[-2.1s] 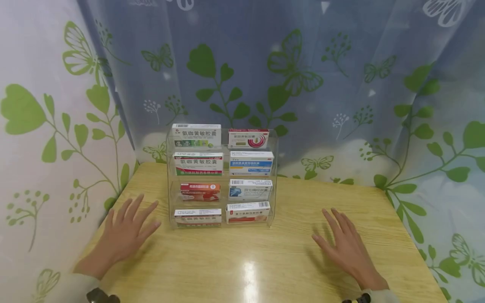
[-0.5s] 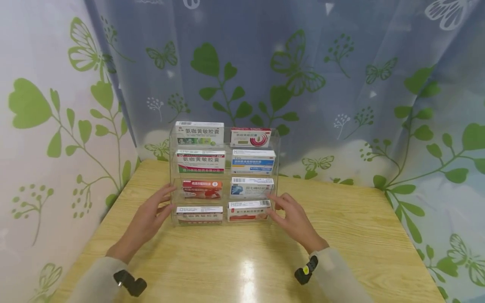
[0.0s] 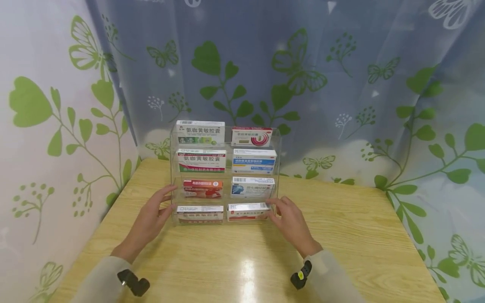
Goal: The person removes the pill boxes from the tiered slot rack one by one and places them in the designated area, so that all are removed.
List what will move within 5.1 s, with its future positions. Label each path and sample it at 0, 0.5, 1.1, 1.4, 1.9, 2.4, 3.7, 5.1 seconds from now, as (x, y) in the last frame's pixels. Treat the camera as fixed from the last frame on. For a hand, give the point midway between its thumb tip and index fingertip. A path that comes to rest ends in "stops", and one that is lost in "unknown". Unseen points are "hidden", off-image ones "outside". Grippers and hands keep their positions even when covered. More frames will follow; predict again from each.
white and red pill box: (249, 211) (245, 212) (271, 190) (296, 188) (307, 201) (304, 207) stops
right hand: (264, 205) (261, 206) (290, 185) (313, 181) (321, 189) (318, 194) (297, 185) (221, 203)

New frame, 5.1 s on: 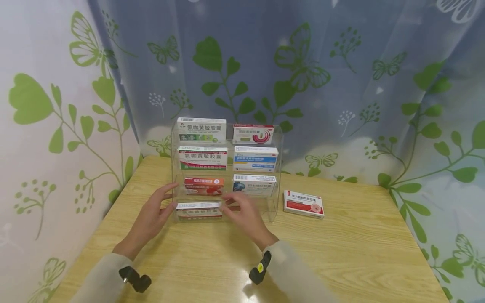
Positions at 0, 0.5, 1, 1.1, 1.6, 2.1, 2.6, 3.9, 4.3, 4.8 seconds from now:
white pill box with magenta and green stripes: (199, 210) (200, 210) (212, 200) (218, 198) (263, 178) (317, 178) (346, 197) (340, 210) stops
right hand: (222, 200) (218, 205) (232, 191) (238, 187) (284, 171) (335, 171) (361, 189) (350, 208) (350, 208) (346, 192)

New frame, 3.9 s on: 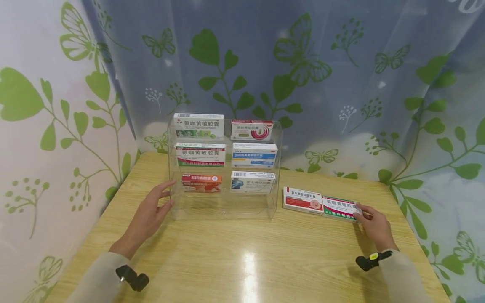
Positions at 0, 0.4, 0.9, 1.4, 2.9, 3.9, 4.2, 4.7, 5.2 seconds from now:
white pill box with blue head picture: (253, 182) (253, 182) (253, 182) (253, 182) (251, 182) (280, 168) (299, 181) (307, 219) (305, 223)
right hand: (350, 205) (351, 205) (346, 189) (305, 170) (265, 180) (298, 163) (316, 174) (319, 205) (317, 211)

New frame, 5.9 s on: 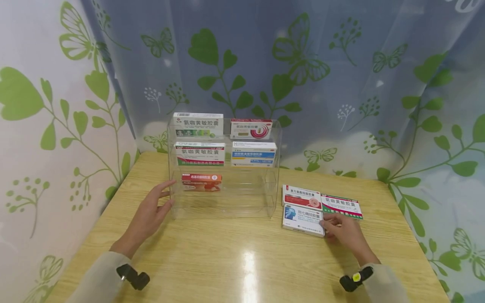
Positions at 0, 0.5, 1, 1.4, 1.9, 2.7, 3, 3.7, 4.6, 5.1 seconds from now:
right hand: (318, 218) (318, 216) (320, 214) (321, 214) (337, 207) (334, 202) (322, 189) (277, 173) (224, 175) (220, 177)

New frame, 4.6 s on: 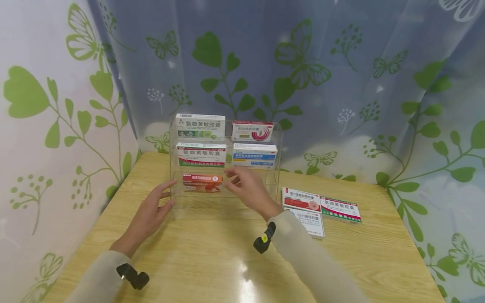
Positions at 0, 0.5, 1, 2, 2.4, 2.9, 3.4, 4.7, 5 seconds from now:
red-orange pill box: (202, 183) (203, 182) (226, 173) (324, 204) (346, 220) (347, 230) (343, 228) (339, 225) (339, 225)
right hand: (224, 176) (221, 179) (244, 167) (338, 199) (360, 211) (359, 217) (351, 223) (339, 186) (315, 167)

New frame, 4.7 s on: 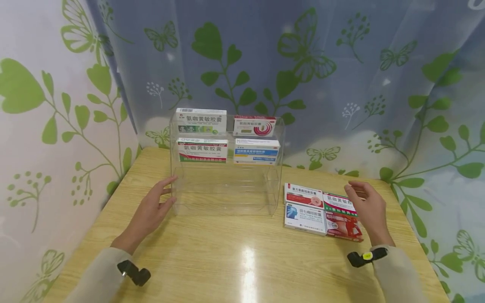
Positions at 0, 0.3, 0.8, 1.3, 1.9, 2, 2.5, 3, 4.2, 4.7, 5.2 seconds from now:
blue, white and yellow pill box: (256, 151) (256, 151) (256, 151) (256, 151) (255, 151) (255, 151) (269, 136) (307, 177) (305, 244) stops
right hand: (342, 182) (318, 163) (277, 148) (264, 150) (266, 148) (266, 146) (286, 136) (321, 175) (321, 229) (319, 242) (322, 242)

